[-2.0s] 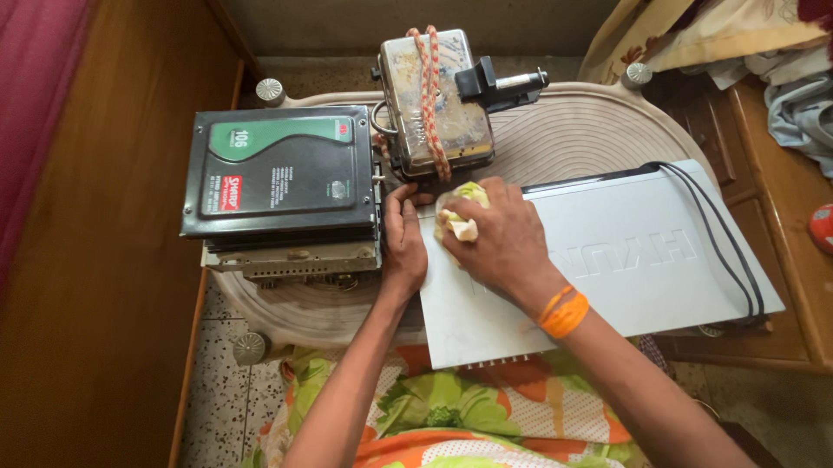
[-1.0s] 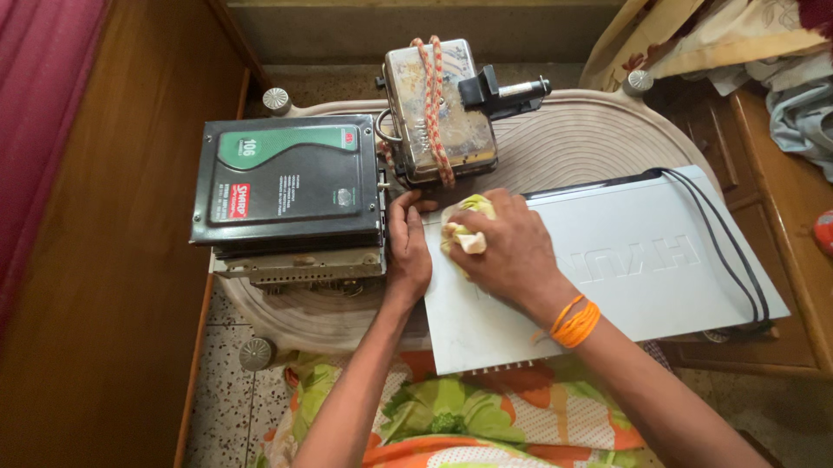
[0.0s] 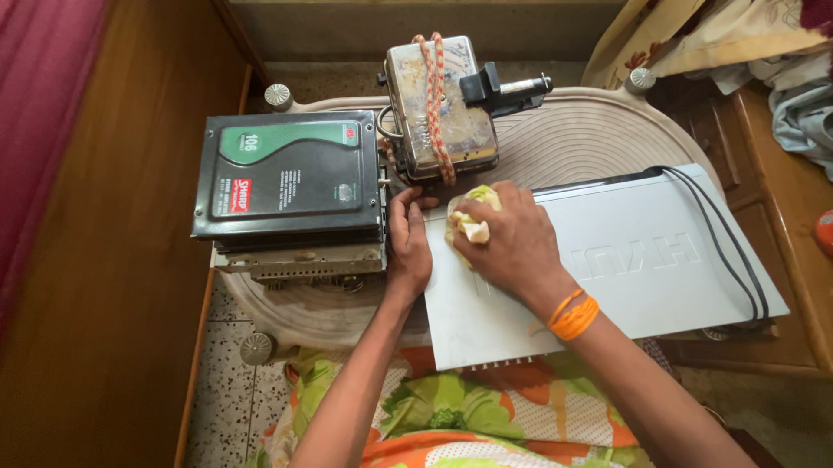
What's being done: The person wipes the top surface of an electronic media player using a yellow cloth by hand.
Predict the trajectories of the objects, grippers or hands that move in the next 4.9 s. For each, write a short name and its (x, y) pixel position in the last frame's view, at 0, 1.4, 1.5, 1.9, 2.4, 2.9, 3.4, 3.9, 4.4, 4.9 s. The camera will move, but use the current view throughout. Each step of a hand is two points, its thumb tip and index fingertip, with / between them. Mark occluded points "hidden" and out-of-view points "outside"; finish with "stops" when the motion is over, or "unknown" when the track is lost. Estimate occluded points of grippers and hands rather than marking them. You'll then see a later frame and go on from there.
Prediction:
yellow-green and white cloth: (472, 217) (476, 226) (481, 213) (480, 219) (484, 217) (479, 214) (471, 214) (468, 221) (475, 235) (483, 226)
right hand: (454, 235)/(459, 208) (462, 247)/(460, 221) (466, 230)/(467, 205) (465, 240)/(467, 213) (470, 231)/(471, 208) (462, 231)/(465, 206) (453, 235)/(458, 208) (452, 240)/(455, 214) (461, 253)/(459, 227) (468, 245)/(468, 220)

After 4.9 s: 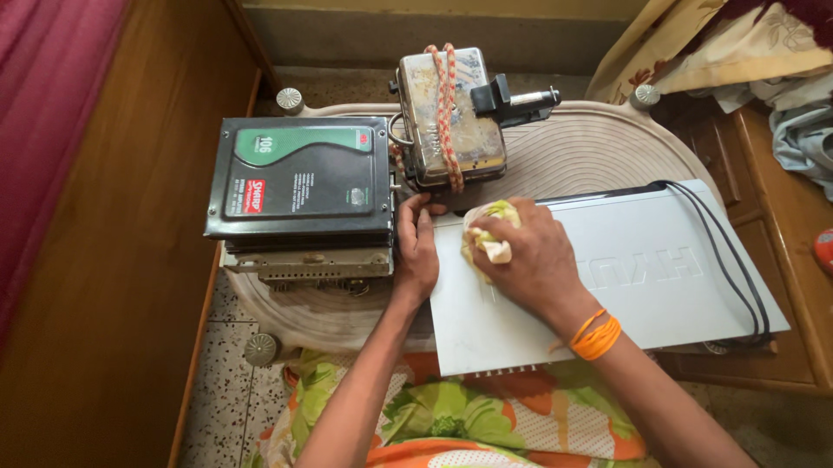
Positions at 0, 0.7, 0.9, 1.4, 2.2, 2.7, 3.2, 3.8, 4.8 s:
yellow-green and white cloth: (489, 233) (482, 222) (482, 240) (480, 243) (482, 227) (473, 226) (479, 229) (470, 243) (468, 246)
right hand: (474, 251)/(475, 226) (466, 237)/(467, 214) (469, 260)/(466, 233) (467, 265)/(463, 237) (467, 244)/(467, 217) (459, 245)/(460, 218) (464, 249)/(464, 221) (457, 265)/(456, 237) (454, 266)/(452, 240)

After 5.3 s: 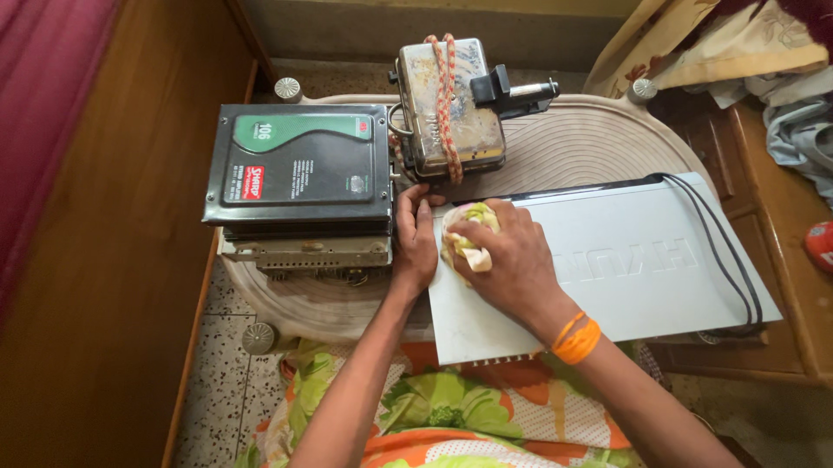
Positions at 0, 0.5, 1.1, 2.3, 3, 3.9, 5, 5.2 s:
yellow-green and white cloth: (469, 237) (473, 240) (486, 229) (474, 240) (493, 229) (482, 242) (486, 229) (465, 237)
right hand: (455, 256)/(453, 229) (460, 262)/(458, 234) (471, 245)/(471, 220) (458, 260)/(458, 232) (476, 248)/(478, 220) (468, 263)/(467, 234) (469, 247)/(472, 219) (453, 258)/(453, 231)

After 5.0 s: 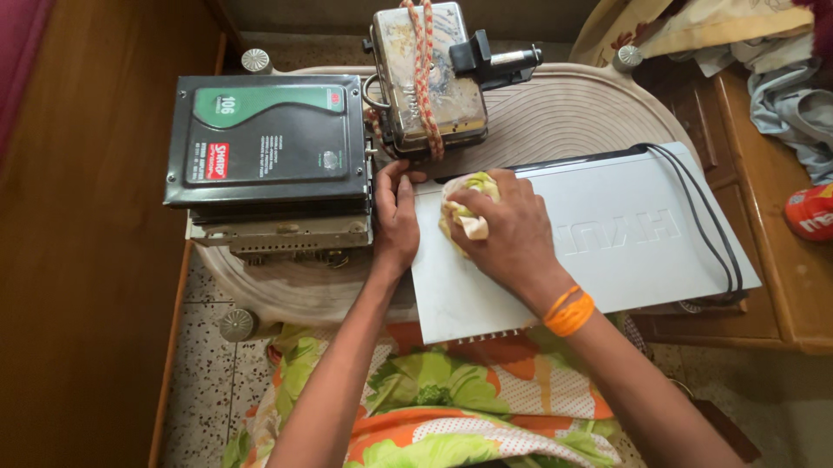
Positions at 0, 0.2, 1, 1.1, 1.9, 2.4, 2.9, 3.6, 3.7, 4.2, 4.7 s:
yellow-green and white cloth: (467, 207) (447, 216) (470, 208) (458, 206) (472, 232) (458, 237) (467, 232) (448, 214) (443, 224) (447, 228) (454, 225)
right hand: (450, 226)/(453, 197) (434, 238)/(434, 210) (452, 227)/(455, 201) (441, 227)/(443, 199) (457, 252)/(455, 222) (443, 257)/(442, 229) (454, 255)/(450, 224) (433, 237)/(434, 208) (430, 247)/(429, 218) (432, 252)/(433, 222) (437, 247)/(438, 218)

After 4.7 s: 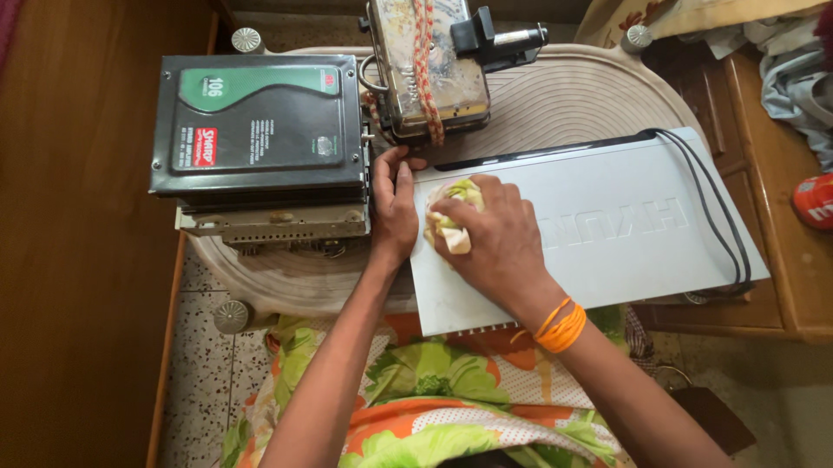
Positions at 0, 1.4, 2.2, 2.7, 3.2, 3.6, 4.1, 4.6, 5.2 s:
yellow-green and white cloth: (453, 216) (465, 209) (461, 231) (466, 230) (467, 234) (456, 231) (454, 229) (458, 229) (458, 236)
left hand: (402, 167)/(406, 151) (402, 169)/(406, 152) (411, 170)/(406, 149) (405, 222)/(395, 183) stops
right hand: (436, 238)/(437, 208) (446, 229)/(447, 200) (446, 253)/(444, 226) (448, 250)/(448, 223) (449, 257)/(448, 228) (437, 251)/(436, 224) (435, 249)/(436, 222) (440, 249)/(439, 221) (440, 258)/(439, 229)

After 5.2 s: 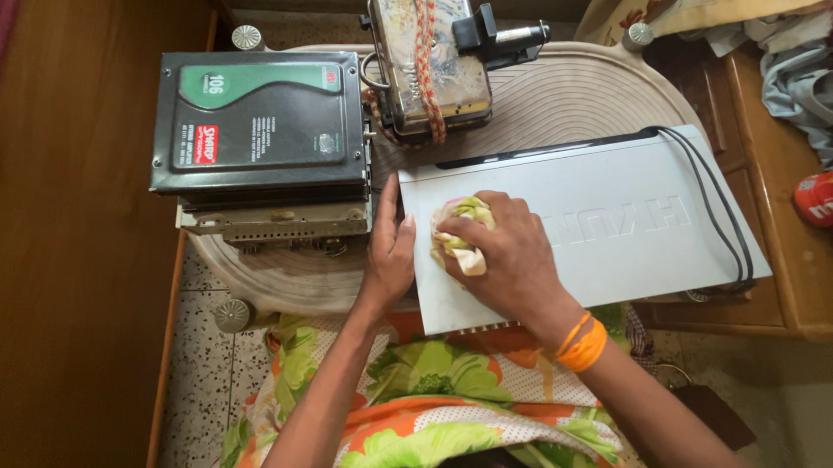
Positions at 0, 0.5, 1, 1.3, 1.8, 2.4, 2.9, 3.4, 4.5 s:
yellow-green and white cloth: (462, 234) (463, 232) (464, 231) (474, 216) (474, 218) (464, 213) (475, 217) (470, 217) (461, 233)
right hand: (443, 256)/(443, 227) (446, 254)/(444, 224) (448, 253)/(446, 224) (455, 234)/(456, 206) (454, 237)/(455, 208) (446, 234)/(447, 205) (457, 232)/(461, 208) (449, 236)/(451, 207) (443, 255)/(442, 227)

